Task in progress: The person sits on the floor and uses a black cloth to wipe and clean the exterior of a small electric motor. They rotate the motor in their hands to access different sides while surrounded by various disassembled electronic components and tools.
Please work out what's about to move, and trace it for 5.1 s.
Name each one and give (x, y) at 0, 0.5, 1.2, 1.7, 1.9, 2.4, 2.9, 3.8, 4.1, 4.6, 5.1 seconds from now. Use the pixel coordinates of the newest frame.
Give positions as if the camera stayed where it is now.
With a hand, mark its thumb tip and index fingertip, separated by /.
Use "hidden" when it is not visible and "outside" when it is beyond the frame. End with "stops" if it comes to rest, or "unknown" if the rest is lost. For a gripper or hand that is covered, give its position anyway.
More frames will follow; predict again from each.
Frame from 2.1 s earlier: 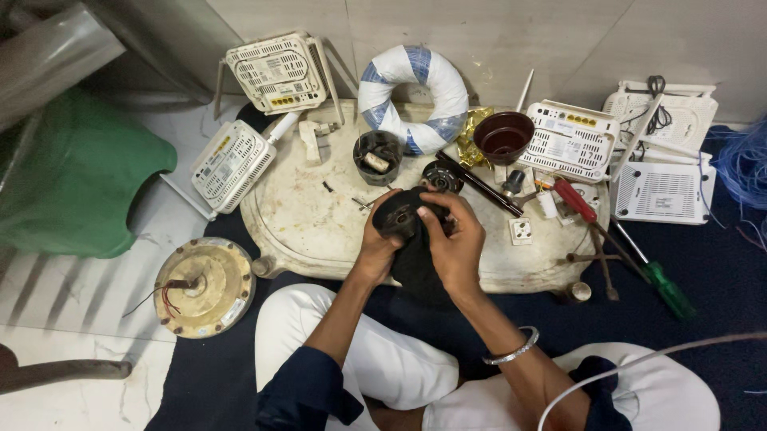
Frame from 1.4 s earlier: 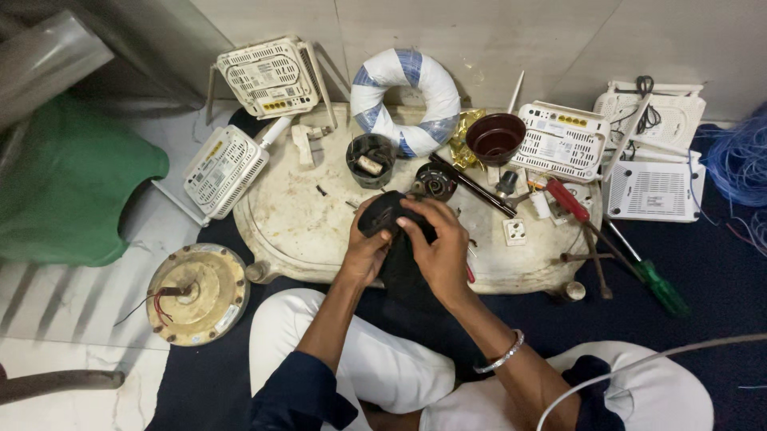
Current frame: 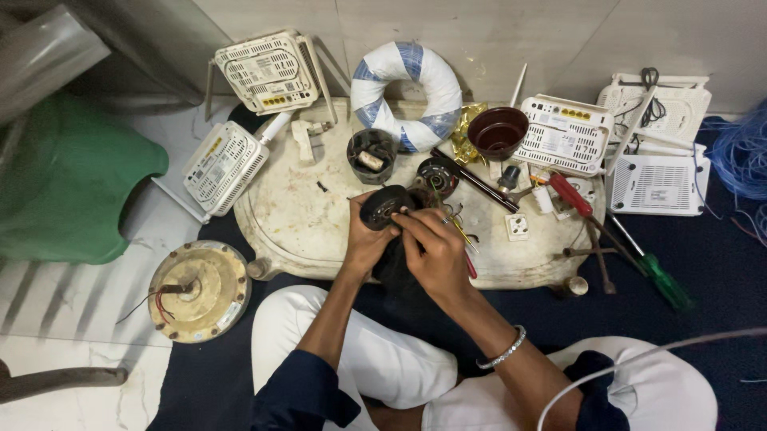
round black motor housing: (385, 208) (389, 211) (390, 217) (385, 209) (382, 212) (391, 223) (387, 216) (388, 211) (390, 212) (392, 217) (395, 229)
black cloth: (403, 266) (408, 266) (413, 261) (399, 267) (398, 269) (420, 259) (409, 261) (407, 266) (411, 264) (416, 261) (419, 262)
left hand: (404, 224)/(379, 193) (409, 229)/(383, 197) (391, 245)/(389, 194) (406, 231)/(378, 193) (405, 234)/(378, 195) (406, 241)/(393, 201) (400, 239)/(385, 194) (408, 231)/(382, 195) (411, 230)/(384, 197) (407, 235)/(392, 201) (401, 246)/(401, 207)
right hand: (405, 227)/(397, 213) (419, 216)/(413, 200) (421, 211)/(418, 194) (400, 230)/(395, 214) (407, 230)/(396, 215) (425, 208)/(419, 196) (418, 217)/(413, 201) (418, 220)/(408, 206) (420, 218)/(412, 200) (424, 213)/(419, 197) (428, 211)/(421, 196)

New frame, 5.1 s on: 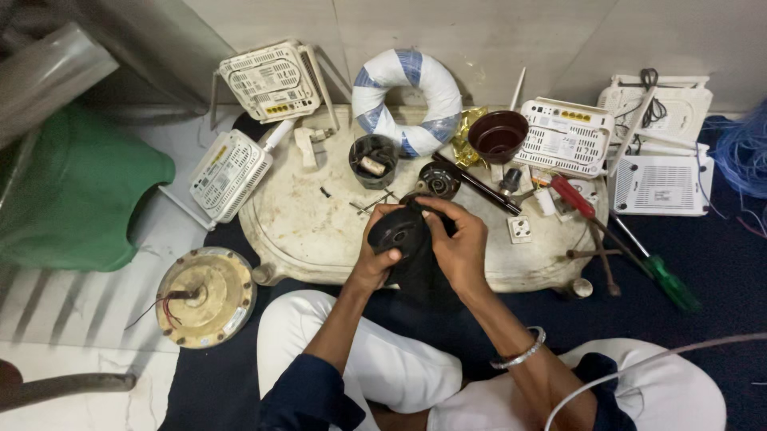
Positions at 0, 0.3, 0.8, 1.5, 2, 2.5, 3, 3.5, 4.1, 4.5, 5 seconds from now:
round black motor housing: (395, 233) (383, 218) (402, 234) (392, 219) (386, 219) (388, 223) (393, 232) (390, 227) (382, 217) (384, 221) (395, 229)
black cloth: (419, 266) (392, 258) (426, 271) (418, 263) (406, 270) (408, 266) (416, 268) (413, 268) (401, 271) (411, 265) (417, 270)
left hand: (400, 251)/(401, 212) (379, 231)/(385, 200) (412, 261)/(404, 210) (390, 232)/(395, 203) (387, 237)/(394, 197) (392, 248)/(394, 197) (392, 255)/(402, 206) (402, 245)/(391, 200) (409, 233)/(376, 198) (407, 241)/(381, 199) (408, 255)/(391, 206)
right hand: (428, 215)/(420, 200) (395, 239)/(383, 222) (434, 211)/(425, 197) (420, 210)/(416, 193) (400, 231)/(395, 211) (415, 220)/(405, 202) (417, 214)/(414, 197) (417, 214)/(415, 198) (413, 227)/(403, 211) (417, 218)/(412, 204) (428, 215)/(422, 201)

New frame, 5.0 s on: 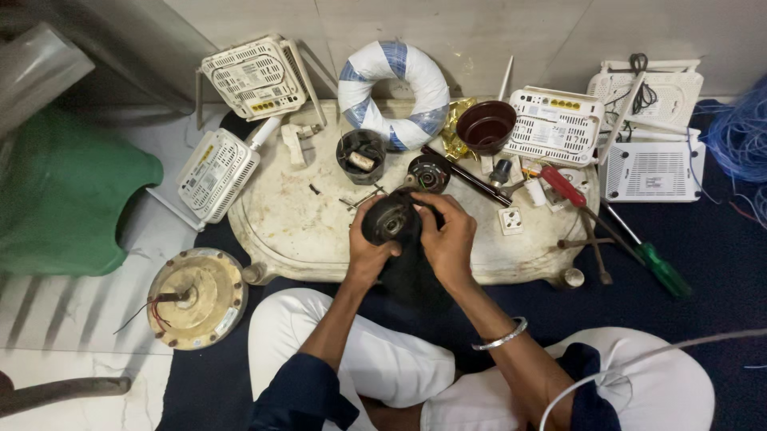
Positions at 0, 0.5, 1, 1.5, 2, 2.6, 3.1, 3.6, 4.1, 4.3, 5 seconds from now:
round black motor housing: (388, 221) (374, 209) (391, 220) (379, 207) (386, 219) (389, 222) (388, 214) (387, 213) (384, 207) stops
black cloth: (411, 262) (395, 258) (411, 261) (392, 258) (407, 261) (414, 252) (412, 250) (413, 249) (406, 249) (407, 249) (414, 251)
left hand: (402, 248)/(384, 198) (383, 232)/(372, 192) (397, 250)/(390, 196) (392, 225)/(374, 190) (403, 240)/(385, 195) (378, 239)/(397, 199) (357, 211)/(391, 198) (371, 212)/(396, 202) (363, 209)/(387, 197) (361, 207)/(382, 197) (357, 207)/(392, 194)
right hand: (422, 206)/(415, 192) (408, 218)/(403, 205) (428, 211)/(423, 195) (402, 223)/(395, 209) (416, 210)/(413, 194) (419, 199)/(420, 190) (415, 195)/(412, 180) (424, 194)/(420, 186) (407, 211)/(406, 184) (406, 206)/(406, 179) (419, 198)/(419, 179)

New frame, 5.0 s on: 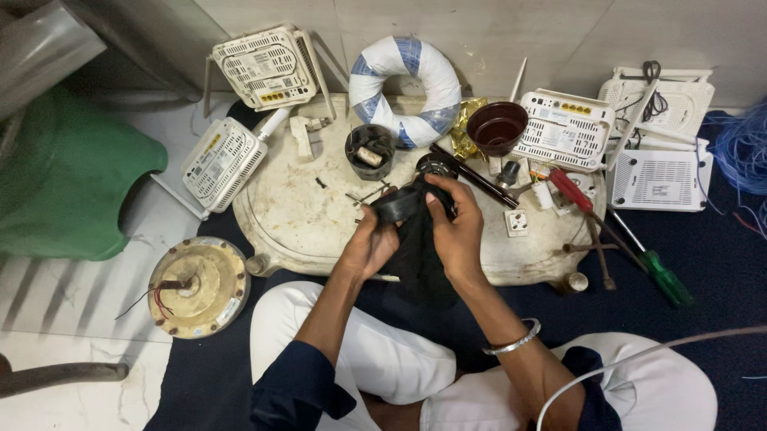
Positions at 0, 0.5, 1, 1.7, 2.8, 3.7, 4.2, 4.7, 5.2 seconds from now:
round black motor housing: (397, 205) (398, 205) (396, 205) (397, 207) (391, 215) (393, 208) (392, 209) (393, 211) (380, 204)
black cloth: (421, 250) (421, 252) (419, 250) (419, 251) (405, 256) (404, 258) (398, 261) (412, 255) (409, 261)
left hand: (365, 204)/(400, 192) (365, 203)/(398, 192) (363, 200)/(400, 191) (372, 210)/(394, 192) (377, 206)/(388, 195) (367, 205)/(395, 188) (377, 211)/(398, 185) (379, 211)/(396, 187) (332, 202)/(379, 183)
right hand: (428, 197)/(428, 178) (428, 198)/(427, 180) (425, 200)/(424, 181) (429, 199)/(426, 183) (403, 216)/(399, 192) (422, 220)/(410, 197) (402, 235)/(389, 213) (429, 211)/(419, 189) (406, 216)/(405, 202)

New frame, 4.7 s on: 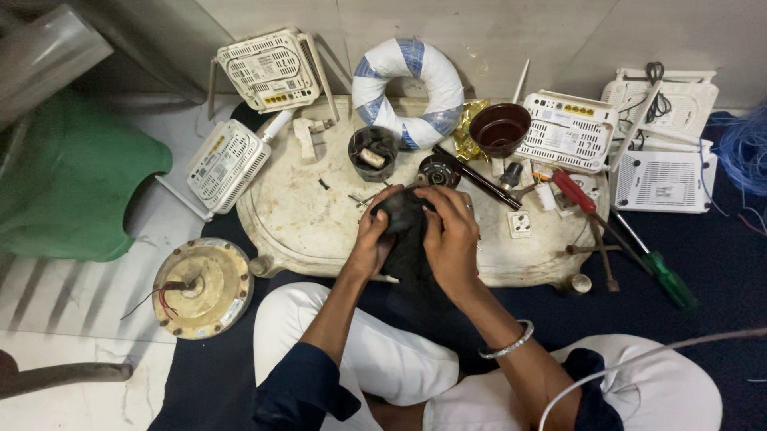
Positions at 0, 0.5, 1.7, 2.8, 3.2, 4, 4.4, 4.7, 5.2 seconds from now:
round black motor housing: (395, 212) (382, 205) (380, 215) (380, 211) (391, 208) (383, 207) (384, 206) (386, 205) (396, 216)
black cloth: (413, 256) (411, 262) (403, 259) (399, 260) (398, 262) (399, 253) (395, 254) (395, 252) (407, 252)
left hand: (381, 212)/(398, 188) (334, 203)/(381, 184) (363, 198)/(381, 192) (357, 193)/(381, 194) (377, 197)/(392, 195) (357, 191)/(388, 197) (362, 197)/(390, 197) (367, 196)/(388, 192) (392, 204)/(402, 198)
right hand: (431, 212)/(421, 190) (408, 217)/(407, 203) (386, 229)/(390, 213) (386, 235)/(386, 220) (392, 234)/(390, 218) (393, 225)/(409, 202) (399, 237)/(389, 217) (403, 233)/(398, 218) (408, 217)/(414, 215)

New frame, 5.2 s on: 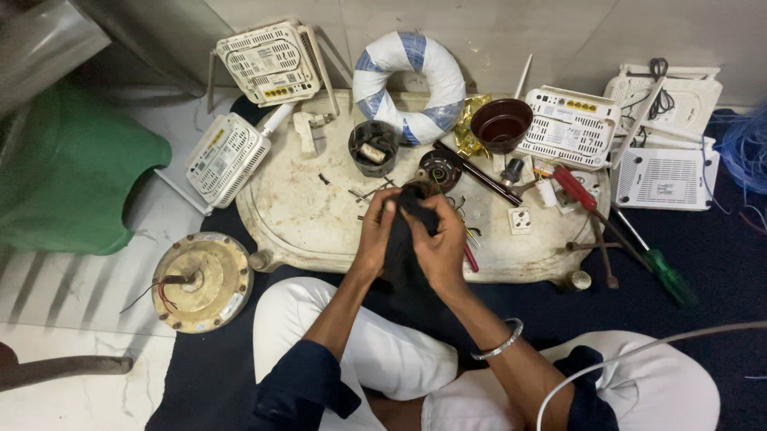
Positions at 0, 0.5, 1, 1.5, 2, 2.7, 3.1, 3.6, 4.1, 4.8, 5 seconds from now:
round black motor housing: (395, 212) (385, 207) (372, 199) (381, 205) (389, 210) (381, 207) (368, 202) (386, 219) (380, 203) (380, 197) (372, 195)
black cloth: (406, 248) (422, 244) (401, 248) (409, 257) (407, 248) (406, 250) (404, 258) (419, 249) (418, 247) (416, 238) (420, 230)
left hand: (392, 199)/(402, 193) (361, 189)/(390, 191) (344, 189)/(392, 191) (357, 185)/(384, 183) (381, 198)/(395, 192) (349, 192)/(385, 188) (332, 189)/(377, 189) (364, 189)/(383, 197) (350, 184)/(378, 182) (353, 184)/(382, 177) (342, 188)/(373, 173)
right hand: (408, 213)/(415, 210) (450, 197)/(456, 195) (391, 231)/(386, 210) (399, 239)/(387, 220) (397, 219)/(393, 202) (397, 228)/(387, 202) (400, 245)/(375, 223) (408, 213)/(397, 199) (422, 210)/(418, 188) (422, 212)/(437, 155) (428, 197)/(436, 168)

